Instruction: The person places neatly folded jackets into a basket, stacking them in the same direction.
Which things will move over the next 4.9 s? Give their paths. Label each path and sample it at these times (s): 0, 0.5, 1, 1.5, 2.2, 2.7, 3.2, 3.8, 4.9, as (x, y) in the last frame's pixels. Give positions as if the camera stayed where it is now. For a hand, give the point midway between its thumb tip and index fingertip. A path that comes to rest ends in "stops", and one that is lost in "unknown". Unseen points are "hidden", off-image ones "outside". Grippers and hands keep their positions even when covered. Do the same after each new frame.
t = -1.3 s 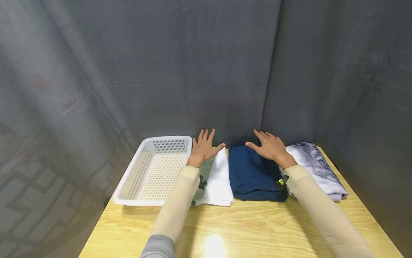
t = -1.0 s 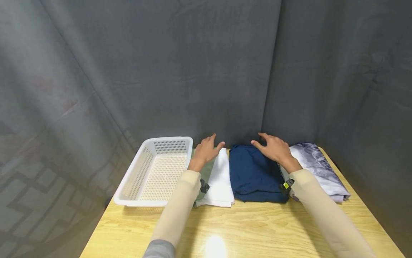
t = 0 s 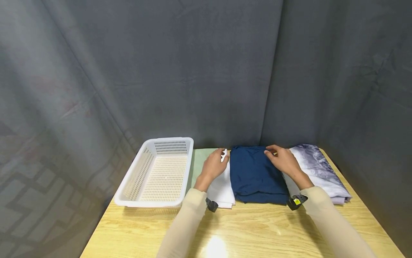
left hand: (229, 153) (235, 163) (236, 167) (240, 170) (239, 168) (241, 166) (242, 168) (241, 167) (242, 156)
right hand: (270, 150) (276, 158) (280, 167) (276, 171) (276, 170) (278, 166) (277, 166) (275, 165) (276, 155)

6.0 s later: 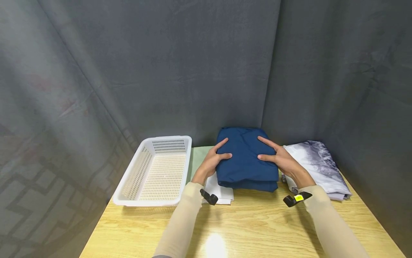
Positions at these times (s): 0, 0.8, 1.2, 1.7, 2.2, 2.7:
folded navy blue jacket: (245, 158) (237, 153) (234, 152) (226, 149) (217, 148) (208, 148)
left hand: (233, 147) (224, 143) (220, 141) (213, 139) (204, 139) (194, 138)
right hand: (262, 147) (254, 142) unknown

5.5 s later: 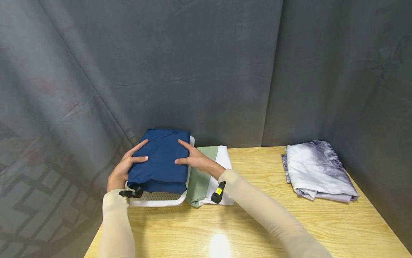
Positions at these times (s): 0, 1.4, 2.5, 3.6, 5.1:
folded navy blue jacket: (162, 160) (163, 169) (163, 174) stops
left hand: (149, 150) (152, 159) (154, 158) (187, 151) (210, 167)
right hand: (177, 151) (180, 159) (190, 159) (215, 154) (232, 166)

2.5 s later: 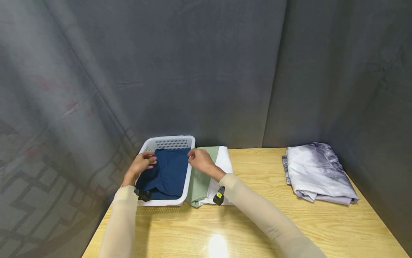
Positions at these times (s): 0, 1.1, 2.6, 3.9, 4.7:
folded green and white jacket: (210, 177) (210, 177) (214, 176) (236, 178) (240, 178)
left hand: (155, 158) (188, 150) (211, 167) (228, 170) (222, 167)
right hand: (191, 158) (215, 154) (232, 167) (257, 170) (264, 170)

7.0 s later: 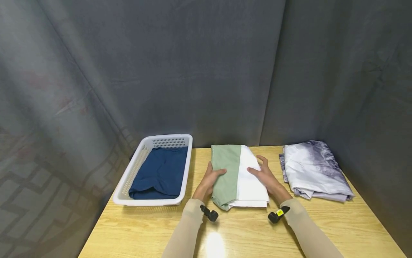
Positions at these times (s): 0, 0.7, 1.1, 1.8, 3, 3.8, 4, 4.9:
folded green and white jacket: (238, 176) (237, 179) (237, 179) (237, 175) (238, 168) (237, 163) (237, 162) (228, 161)
left hand: (224, 166) (228, 170) (228, 170) (228, 165) (228, 157) (227, 151) (227, 150) (218, 148)
right hand: (256, 163) (248, 170) (248, 170) (249, 165) (251, 157) (250, 152) (250, 151) (242, 150)

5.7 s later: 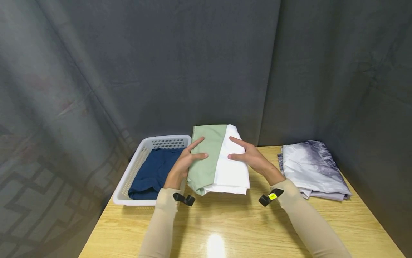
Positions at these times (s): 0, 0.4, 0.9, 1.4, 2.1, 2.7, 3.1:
folded green and white jacket: (218, 159) (215, 159) (208, 157) (201, 158) (192, 158) (185, 158) (178, 159)
left hand: (208, 147) (204, 146) (198, 144) (190, 145) (183, 146) (175, 145) (169, 146)
right hand: (232, 148) (229, 147) (222, 146) (215, 146) (207, 147) (199, 146) (193, 147)

